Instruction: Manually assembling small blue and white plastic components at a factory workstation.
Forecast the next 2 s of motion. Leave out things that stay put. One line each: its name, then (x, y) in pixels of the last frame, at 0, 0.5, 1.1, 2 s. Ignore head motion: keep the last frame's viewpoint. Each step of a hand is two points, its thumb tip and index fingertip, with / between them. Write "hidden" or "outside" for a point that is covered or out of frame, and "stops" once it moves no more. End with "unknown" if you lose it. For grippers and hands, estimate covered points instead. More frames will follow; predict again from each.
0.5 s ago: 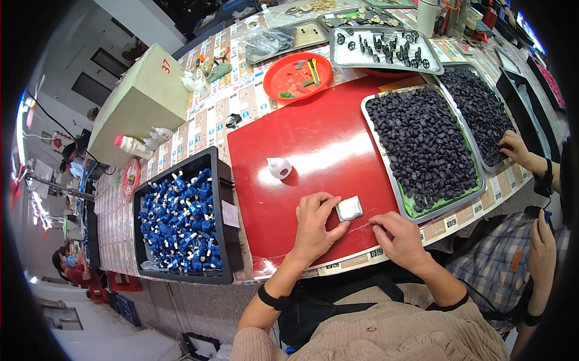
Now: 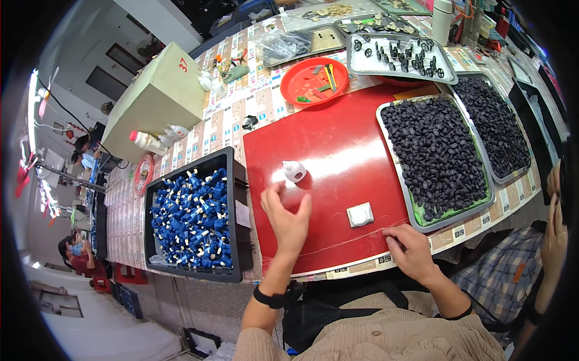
small white glue bottle: (294, 171) (295, 178) (330, 228) (333, 225)
left hand: (308, 199)/(290, 182) (302, 183)/(296, 174) (333, 237)/(332, 214) (323, 234)/(332, 214)

